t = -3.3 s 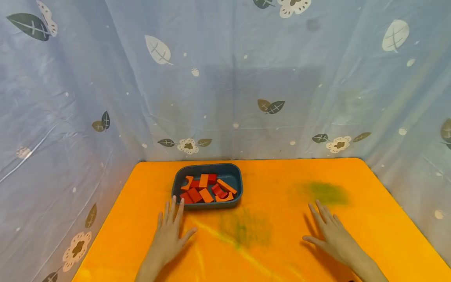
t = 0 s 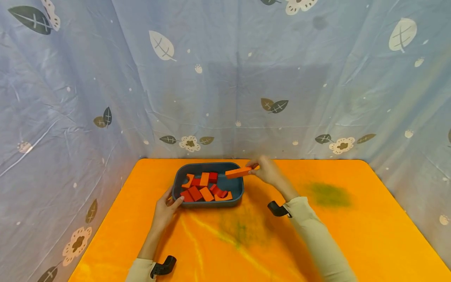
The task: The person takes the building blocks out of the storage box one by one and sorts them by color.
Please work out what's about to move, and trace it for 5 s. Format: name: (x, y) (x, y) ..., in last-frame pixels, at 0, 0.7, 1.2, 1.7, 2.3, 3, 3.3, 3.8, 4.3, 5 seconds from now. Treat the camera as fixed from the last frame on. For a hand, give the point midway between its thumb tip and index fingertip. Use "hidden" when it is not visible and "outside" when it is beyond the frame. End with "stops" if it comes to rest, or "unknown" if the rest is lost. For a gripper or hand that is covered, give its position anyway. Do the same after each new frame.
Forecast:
long orange bar block: (238, 172) (264, 171) (264, 175) stops
orange arch block: (224, 197) (224, 197) (224, 197) (224, 197) (224, 197) (222, 197) (222, 195) (224, 190) (254, 174) (287, 171)
right hand: (248, 171) (273, 171) (274, 175) (267, 167) (228, 186) (232, 194) (226, 194) (229, 189) (260, 172) (294, 172)

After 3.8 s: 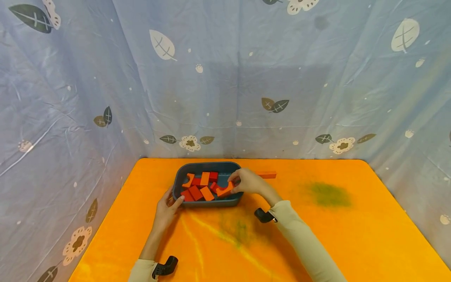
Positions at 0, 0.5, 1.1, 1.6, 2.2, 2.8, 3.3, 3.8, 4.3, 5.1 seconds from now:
orange arch block: (225, 190) (254, 174) (287, 171) (287, 174) stops
orange rectangular block: (206, 193) (206, 193) (206, 193) (206, 193) (206, 193) (206, 193) (206, 192) (207, 190) (213, 188) (269, 172)
right hand: (230, 188) (261, 172) (295, 172) unknown

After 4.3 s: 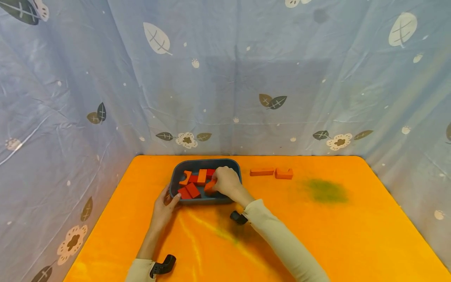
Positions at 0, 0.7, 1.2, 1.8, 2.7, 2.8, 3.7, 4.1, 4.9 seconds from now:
orange rectangular block: (210, 186) (267, 169) (296, 169) (305, 170) stops
right hand: (213, 187) (274, 168) (304, 169) (313, 171) unknown

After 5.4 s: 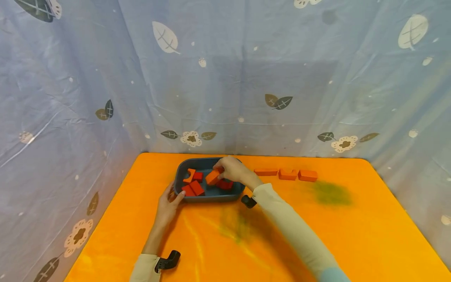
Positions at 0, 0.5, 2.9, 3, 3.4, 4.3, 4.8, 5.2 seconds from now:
orange rectangular block: (214, 177) (234, 168) (331, 178) stops
right hand: (215, 174) (240, 165) unknown

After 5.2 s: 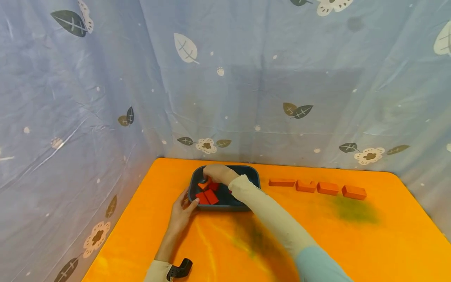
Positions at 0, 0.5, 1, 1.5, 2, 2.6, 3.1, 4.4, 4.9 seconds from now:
orange arch block: (205, 183) (215, 178) (243, 172) (288, 170) (353, 178) (380, 194) stops
right hand: (209, 181) (216, 175) (248, 168) (296, 167) (363, 178) (389, 195) (387, 192) (244, 197) (245, 196)

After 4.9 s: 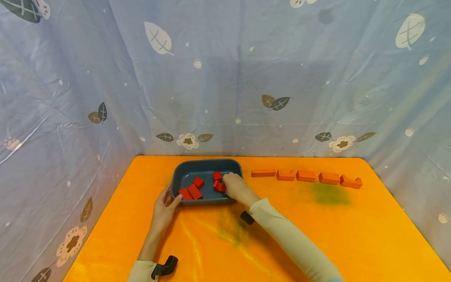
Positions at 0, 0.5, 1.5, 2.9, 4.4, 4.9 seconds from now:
red arch block: (221, 186) (225, 178) (262, 188) stops
red cube block: (217, 176) (217, 176) (217, 176) (217, 178) (280, 182) (278, 187)
right hand: (227, 190) (230, 177) (267, 187) (219, 179) (282, 182) (280, 187)

